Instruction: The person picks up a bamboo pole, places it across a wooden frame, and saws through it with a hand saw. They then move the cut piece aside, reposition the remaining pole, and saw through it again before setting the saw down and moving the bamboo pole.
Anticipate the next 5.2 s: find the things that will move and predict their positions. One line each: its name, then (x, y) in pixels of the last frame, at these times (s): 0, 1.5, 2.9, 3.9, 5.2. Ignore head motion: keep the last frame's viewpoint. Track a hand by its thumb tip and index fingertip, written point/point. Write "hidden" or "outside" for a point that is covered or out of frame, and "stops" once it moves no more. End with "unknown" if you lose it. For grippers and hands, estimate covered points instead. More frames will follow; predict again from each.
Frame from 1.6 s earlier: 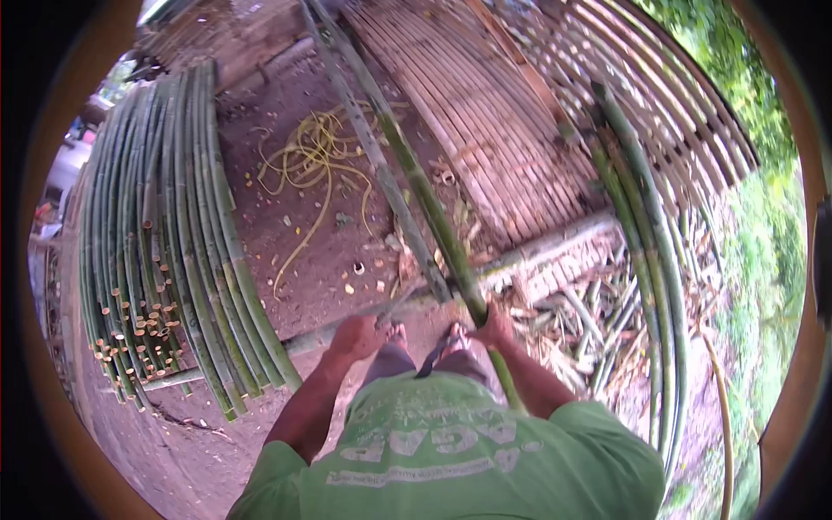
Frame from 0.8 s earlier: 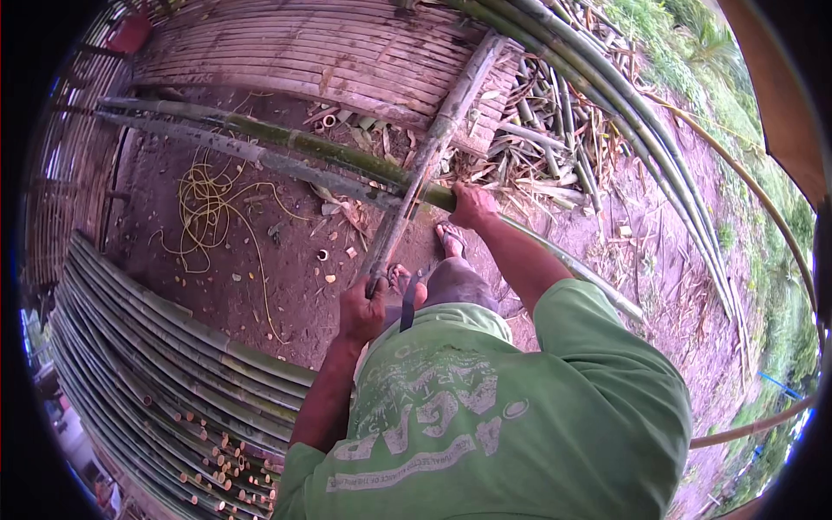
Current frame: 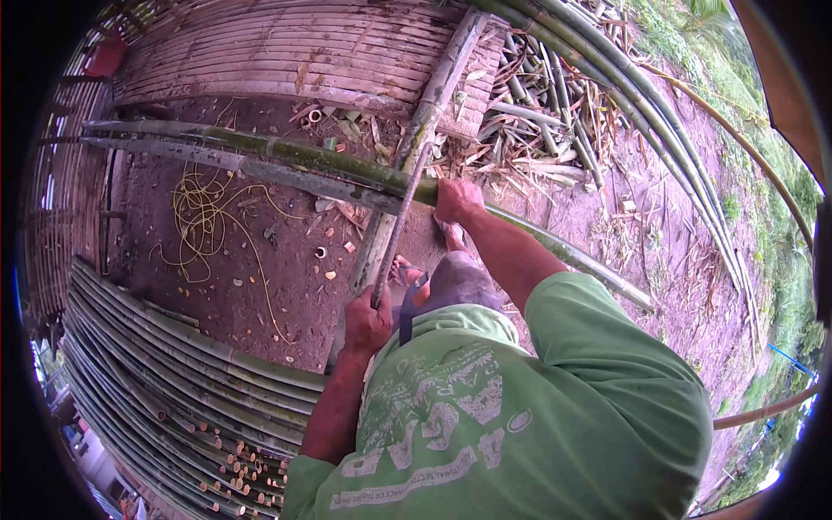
bow saw: (402, 221) (391, 259) (417, 197) (421, 201) (399, 233)
long green bamboo pole: (279, 151) (399, 104) (402, 115) (377, 71) (330, 107)
left hand: (383, 290)/(380, 302) (373, 328)/(367, 339) (404, 244)/(394, 257) (424, 220)/(408, 237) (386, 285)/(382, 294)
right hand: (445, 206)/(446, 197) (446, 235)/(443, 227) (446, 228)/(446, 221) (433, 248)/(435, 239) (428, 248)/(432, 235)

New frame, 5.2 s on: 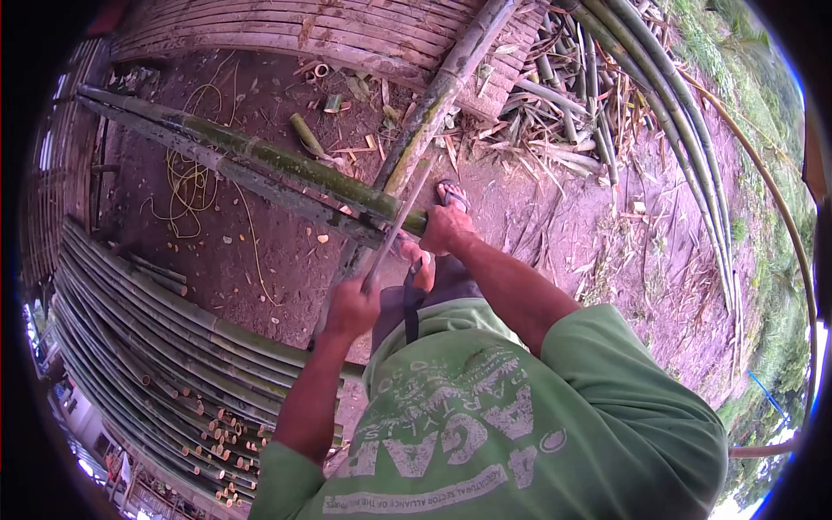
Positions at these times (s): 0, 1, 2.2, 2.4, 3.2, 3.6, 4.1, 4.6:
bow saw: (398, 224) (390, 256) (406, 261) (429, 196) (443, 233) (462, 238) (470, 232) (389, 269)
long green bamboo pole: (260, 152) (252, 163) (275, 133) (282, 133) (242, 115) stops
tapered green bamboo section: hidden hidden hidden hidden (529, 188) (714, 82) (617, 35) (617, 35)
left hand: (378, 282)/(372, 290) (376, 316)/(364, 315) (385, 334)/(377, 336) (414, 253)/(405, 255) (422, 287)/(408, 295) (438, 295)/(417, 295) (457, 314)/(437, 324) (414, 375)/(412, 391)
right hand: (428, 239)/(435, 224) (420, 248)/(428, 233) (456, 217)/(457, 198) (451, 218)/(455, 197) (538, 206)/(540, 194) (659, 44)/(652, 32) (609, 154)/(615, 146) (429, 188)/(434, 143)

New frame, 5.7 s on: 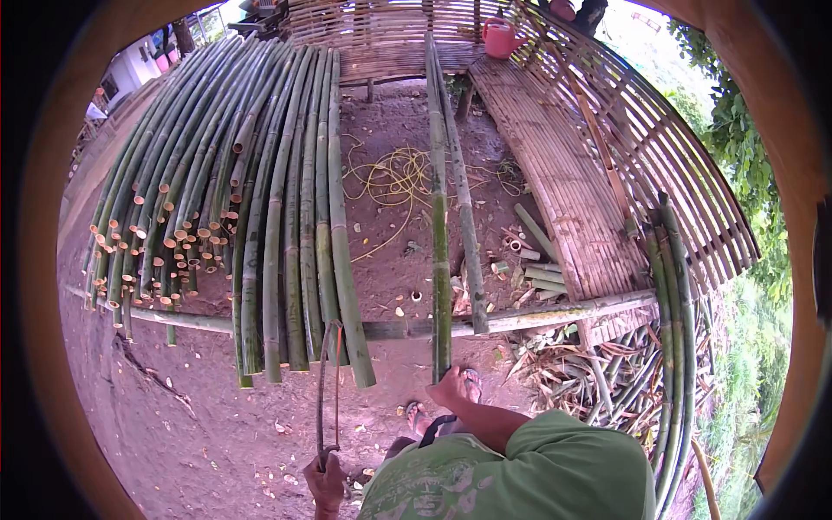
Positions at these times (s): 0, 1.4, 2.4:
bow saw: (329, 390) (296, 379) (498, 325)
long green bamboo pole: (439, 214) (338, 207) (338, 207)
left hand: (330, 454)/(338, 457) (321, 490)/(331, 498) (491, 345)/(483, 361)
right hand: (427, 386)/(454, 371) (374, 379)/(366, 365) (637, 386)/(651, 381)

